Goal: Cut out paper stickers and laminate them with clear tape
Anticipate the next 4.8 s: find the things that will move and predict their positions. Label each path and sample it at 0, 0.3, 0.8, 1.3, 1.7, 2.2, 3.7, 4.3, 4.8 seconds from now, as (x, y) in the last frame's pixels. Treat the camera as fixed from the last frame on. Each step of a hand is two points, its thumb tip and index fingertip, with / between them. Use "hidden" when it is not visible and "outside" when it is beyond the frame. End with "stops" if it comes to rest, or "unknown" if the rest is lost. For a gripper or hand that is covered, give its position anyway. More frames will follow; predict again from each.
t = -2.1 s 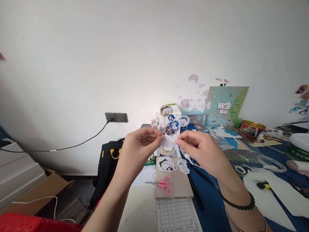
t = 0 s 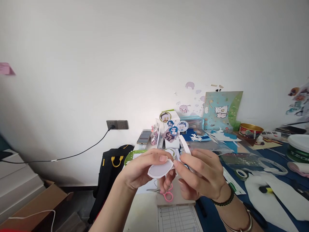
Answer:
small pink scissors: (165, 193) (165, 193) (165, 193) (163, 191) (162, 190) (198, 190) (197, 163) (197, 166) (195, 165)
white oval paper sticker: (160, 169) (169, 172) (164, 148) (162, 143) (161, 142) (159, 140) (172, 151) (171, 154) (170, 159)
thin white tape roll: (185, 148) (187, 146) (155, 185) (156, 165) (163, 158) (158, 158) hidden hidden hidden
left hand: (169, 160)/(170, 174) (172, 160)/(170, 171) (164, 138)/(167, 148) (163, 137)/(165, 143) (161, 140)/(163, 144) (159, 137)/(162, 140) (173, 147)/(176, 151) (172, 152)/(174, 156) (172, 155)/(174, 159)
right hand: (186, 176)/(175, 168) (191, 166)/(177, 155) (177, 156)/(176, 161) unknown

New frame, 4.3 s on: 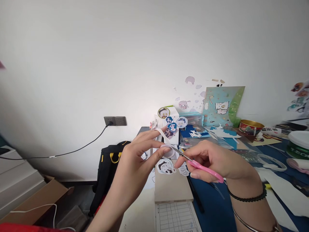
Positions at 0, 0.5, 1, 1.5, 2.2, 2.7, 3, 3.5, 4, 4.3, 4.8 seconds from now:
small pink scissors: (196, 164) (194, 163) (195, 142) (175, 181) (179, 188) stops
white oval paper sticker: (168, 152) (167, 157) (153, 141) (120, 136) (80, 139) (132, 138) (168, 152) (173, 154) (175, 160) (161, 155) (164, 183)
thin white tape roll: hidden hidden (152, 163) (126, 175) (155, 160) (171, 156) (173, 153) (176, 159) (178, 165) (189, 163) (174, 168)
left hand: (169, 149)/(171, 154) (169, 153)/(172, 157) (158, 138)/(159, 140) (123, 131)/(127, 134) (82, 132)/(92, 136) (136, 134)/(138, 138) (170, 150)/(168, 154) (179, 154)/(175, 157) (182, 161)/(178, 165) (164, 149)/(164, 156) (160, 159)/(170, 181)
right hand: (189, 176)/(176, 171) (183, 170)/(177, 170) (185, 153)/(183, 147) (175, 191)/(176, 186) (161, 157)/(163, 160) (175, 153)/(180, 155) (180, 151)/(185, 153) (185, 148)/(182, 148) (183, 150)/(180, 150) (192, 149)/(190, 148) (167, 175)/(168, 164)

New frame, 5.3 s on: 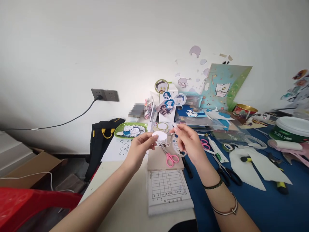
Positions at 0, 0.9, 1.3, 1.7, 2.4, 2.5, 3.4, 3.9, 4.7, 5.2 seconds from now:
white oval paper sticker: (160, 137) (153, 133) (171, 155) (172, 153) (170, 151) (172, 153) (170, 157) (165, 153) (176, 163) (158, 136)
thin white tape roll: (178, 144) (177, 148) (173, 140) (168, 134) (166, 134) (169, 134) (169, 137) (167, 137) (172, 141) (186, 146)
left hand: (158, 136)/(158, 140) (151, 131)/(151, 136) (169, 147)/(170, 157) (169, 146)/(171, 155) (167, 146)/(170, 152) (168, 148)/(171, 154) (168, 158)/(174, 159) (167, 156)/(170, 156) (172, 162)/(176, 162) (155, 134)/(158, 137)
right hand: (174, 129)/(173, 133) (169, 135)/(169, 141) (180, 128)/(169, 123) (176, 130)/(164, 122) (182, 124)/(176, 131) (175, 131)/(170, 139) (180, 127)/(175, 125) (178, 129)/(173, 126) (179, 129)/(178, 129) (182, 129)/(181, 129)

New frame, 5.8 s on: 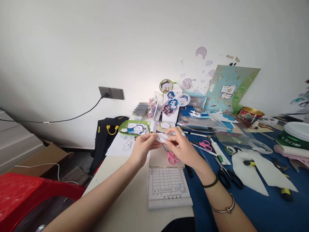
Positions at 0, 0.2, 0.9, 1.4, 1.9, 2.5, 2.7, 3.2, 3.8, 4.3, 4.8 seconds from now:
small pink scissors: (171, 157) (171, 157) (171, 157) (171, 157) (171, 157) (171, 157) (171, 157) (170, 157) (174, 155) (188, 144) (189, 150)
white oval paper sticker: (162, 137) (162, 138) (162, 139) (162, 140) (164, 139) (161, 149) (164, 146) (160, 139) (163, 139) (163, 140) (165, 142)
thin white tape roll: (181, 133) (181, 134) (181, 134) (181, 134) (181, 133) (178, 134) (178, 137) (160, 154) (162, 152) (162, 151) (165, 152)
left hand: (159, 134)/(163, 138) (159, 134)/(163, 139) (160, 135)/(163, 140) (165, 138)/(166, 143) (163, 137)/(167, 139) (167, 143)/(167, 151) (168, 143)/(167, 148) (163, 137)/(163, 139) (164, 139)/(164, 139) (163, 138)/(161, 138) (165, 140)/(164, 141)
right hand: (167, 142)/(166, 137) (167, 141)/(167, 137) (168, 141)/(167, 137) (169, 142)/(166, 138) (170, 140)/(166, 135) (169, 148)/(162, 139) (169, 146)/(165, 133) (172, 157)/(174, 155) (176, 157)/(175, 157) (181, 151)/(179, 147) (180, 156)/(176, 157)

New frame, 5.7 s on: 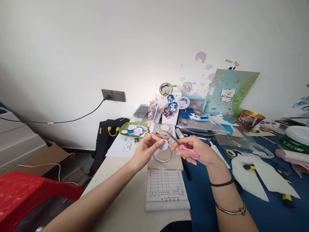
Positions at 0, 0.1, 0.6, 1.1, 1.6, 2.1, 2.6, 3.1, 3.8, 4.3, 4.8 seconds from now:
small pink scissors: (184, 148) (188, 145) (173, 153) (169, 159) stops
white oval paper sticker: (164, 145) (163, 143) (159, 143) (156, 143) (153, 140) (160, 143) (159, 144) (157, 133) (162, 140) (162, 140) (161, 137)
thin white tape roll: (163, 153) (162, 154) (162, 154) (158, 152) (166, 153) (166, 152) (168, 156) (173, 155) (176, 159) stops
left hand: (164, 141)/(162, 145) (163, 141)/(161, 144) (159, 138)/(156, 143) (157, 137)/(154, 143) (153, 134)/(154, 142) (158, 141)/(156, 146) (161, 140)/(160, 147) (153, 133)/(150, 139) (157, 137)/(158, 145) stops
right hand: (176, 154)/(173, 153) (179, 149)/(174, 146) (171, 158)/(171, 154) (166, 139)/(163, 141) (166, 137)/(167, 140) (162, 145)/(165, 140) (162, 145)/(166, 142) (170, 138)/(171, 146) (167, 146)/(171, 155) (167, 144)/(172, 153) (169, 143)/(173, 152)

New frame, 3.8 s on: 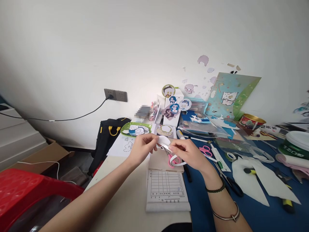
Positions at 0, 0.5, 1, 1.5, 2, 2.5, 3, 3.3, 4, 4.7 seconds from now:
white oval paper sticker: (164, 141) (164, 141) (164, 138) (163, 132) (161, 130) (161, 130) (161, 130) (161, 131) (161, 134) (162, 152)
thin white tape roll: (178, 160) (178, 161) (178, 161) (167, 160) (165, 160) (166, 161) (166, 161) (166, 161) (175, 148) (177, 139)
left hand: (159, 137)/(160, 145) (159, 138)/(160, 145) (159, 136)/(160, 144) (158, 134)/(159, 133) (156, 132)/(157, 133) (156, 133)/(157, 133) (158, 134)/(159, 133) (158, 134)/(159, 134) (151, 132)/(155, 132) (164, 144)/(163, 149)
right hand: (170, 147)/(173, 156) (170, 145)/(174, 155) (171, 144)/(175, 154) (165, 142)/(165, 150) (164, 142)/(165, 151) (164, 142)/(165, 150) (164, 142)/(165, 151) (163, 142)/(165, 151) (169, 144)/(169, 147) (175, 143)/(168, 142)

